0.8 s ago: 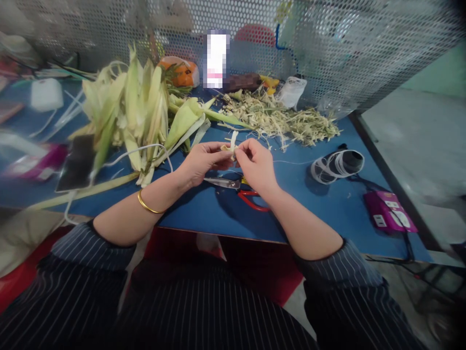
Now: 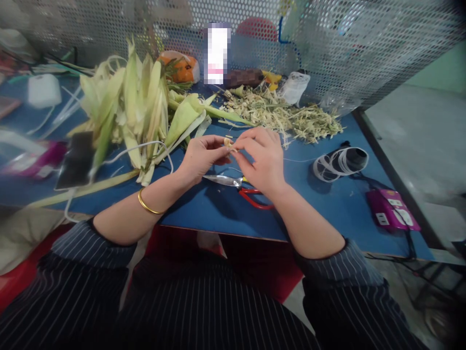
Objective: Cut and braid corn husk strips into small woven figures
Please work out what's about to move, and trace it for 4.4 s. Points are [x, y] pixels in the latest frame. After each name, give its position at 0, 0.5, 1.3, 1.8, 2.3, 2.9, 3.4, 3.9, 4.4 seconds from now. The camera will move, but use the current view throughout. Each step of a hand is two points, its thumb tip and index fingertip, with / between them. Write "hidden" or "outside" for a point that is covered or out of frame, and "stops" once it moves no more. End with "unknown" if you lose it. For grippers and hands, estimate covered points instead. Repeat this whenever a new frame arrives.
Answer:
left hand: [237, 148]/[232, 146] [241, 154]/[239, 153] [238, 153]/[228, 149] stops
right hand: [234, 150]/[233, 153] [239, 151]/[244, 154] [236, 145]/[238, 147] [235, 150]/[241, 158] [237, 151]/[242, 159] [235, 149]/[236, 153] [239, 146]/[238, 149] [239, 148]/[231, 150] [237, 148]/[228, 149]

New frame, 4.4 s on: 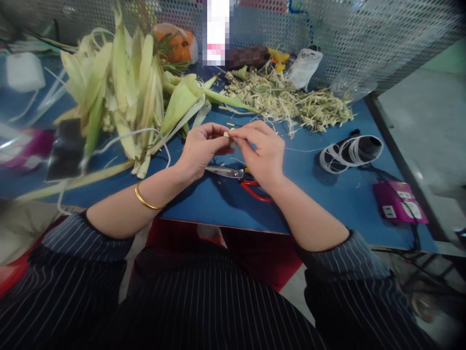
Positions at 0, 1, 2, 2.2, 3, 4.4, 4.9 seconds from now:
small woven corn husk figure: [229, 135] [233, 134] [236, 141] [236, 142] [235, 142] stops
right hand: [239, 136]/[229, 137] [239, 133]/[238, 137] [240, 145]/[243, 149] [241, 146]/[244, 149] [239, 144]/[246, 148] [235, 145]/[240, 148] [232, 141]/[240, 147]

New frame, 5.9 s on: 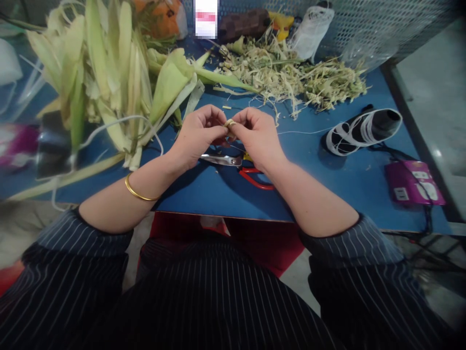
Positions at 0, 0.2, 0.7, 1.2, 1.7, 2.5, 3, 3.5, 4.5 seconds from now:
small woven corn husk figure: [229, 124] [231, 124] [232, 120] [231, 119] [230, 118] [230, 121] [231, 134] [237, 138] [224, 116]
left hand: [228, 132]/[225, 126] [233, 133]/[228, 124] [238, 127]/[242, 120] [231, 120]/[233, 123] [233, 120]/[232, 124] [234, 128]/[234, 130] [231, 139]/[233, 144] [239, 141]/[234, 149] [225, 110]/[226, 125]
right hand: [226, 122]/[234, 128] [229, 122]/[236, 127] [233, 118]/[240, 123] [227, 122]/[235, 117] [226, 117]/[236, 118] [223, 126]/[238, 124] [229, 125]/[239, 129] [228, 121]/[239, 129] [232, 121]/[235, 126]

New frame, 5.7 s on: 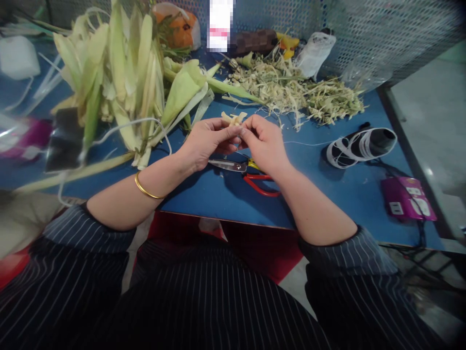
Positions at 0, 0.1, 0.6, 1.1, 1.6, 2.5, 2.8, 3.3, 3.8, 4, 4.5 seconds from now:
small woven corn husk figure: [235, 122] [236, 121] [239, 131] [241, 127] [237, 121] [238, 123] [239, 122] [238, 119] [234, 122] [240, 131] [243, 141]
left hand: [245, 125]/[240, 133] [243, 126]/[239, 129] [246, 128]/[240, 137] [243, 127]/[239, 136] [237, 126]/[237, 133] [238, 127]/[243, 125] [236, 126]/[242, 121] [240, 121]/[239, 123] [238, 122]/[236, 126] [243, 134]/[242, 134] [248, 142]/[250, 140]
right hand: [234, 126]/[243, 137] [236, 126]/[245, 137] [243, 120]/[247, 131] [252, 116]/[252, 120] [233, 129]/[238, 135] [231, 140]/[231, 139] [236, 136]/[236, 137] [234, 124]/[246, 137] [239, 131]/[247, 140] [251, 115]/[252, 120] [239, 128]/[243, 134]

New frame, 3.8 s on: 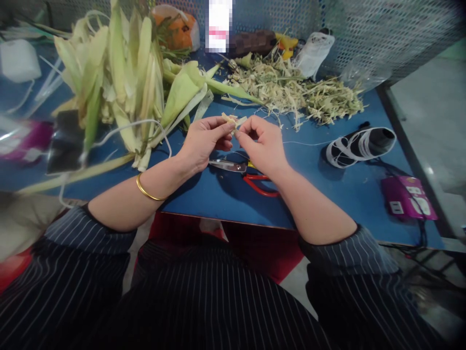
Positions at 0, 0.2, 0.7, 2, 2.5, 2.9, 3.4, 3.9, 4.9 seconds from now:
small woven corn husk figure: [234, 122] [239, 132] [242, 142] [242, 150] [234, 132] [238, 139] [238, 142] [234, 117] [230, 114]
left hand: [237, 123]/[235, 126] [243, 134]/[242, 135] [248, 143]/[249, 140] [243, 155]/[248, 155] [240, 129]/[240, 133] [242, 135]/[242, 141] [248, 142]/[243, 144] [241, 123]/[240, 121] [238, 119]/[234, 113]
right hand: [239, 132]/[247, 141] [250, 116]/[251, 121] [239, 129]/[243, 135] [233, 126]/[240, 136] [233, 127]/[246, 139] [246, 118]/[250, 133] [241, 121]/[245, 132] [269, 101]/[259, 118] [239, 122]/[248, 139]

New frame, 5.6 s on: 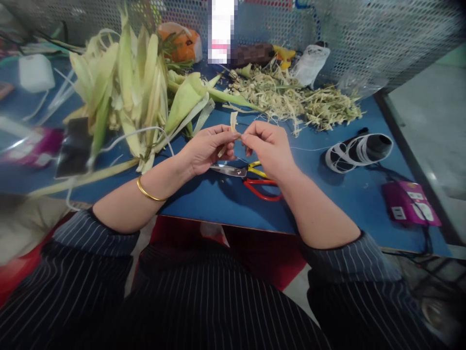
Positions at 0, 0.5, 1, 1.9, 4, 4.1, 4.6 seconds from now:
small woven corn husk figure: [232, 133] [234, 132] [234, 131] [236, 143] [235, 124] [235, 125] [230, 129]
left hand: [243, 135]/[232, 139] [236, 123]/[235, 131] [241, 133]/[235, 134] [243, 146]/[239, 147] [235, 133]/[237, 122] [236, 133]/[237, 123] [239, 130]/[233, 128]
right hand: [243, 138]/[250, 146] [243, 128]/[249, 141] [239, 139]/[242, 149] [242, 134]/[246, 141] [228, 140]/[236, 152] [229, 141]/[241, 151] [230, 144]/[235, 158]

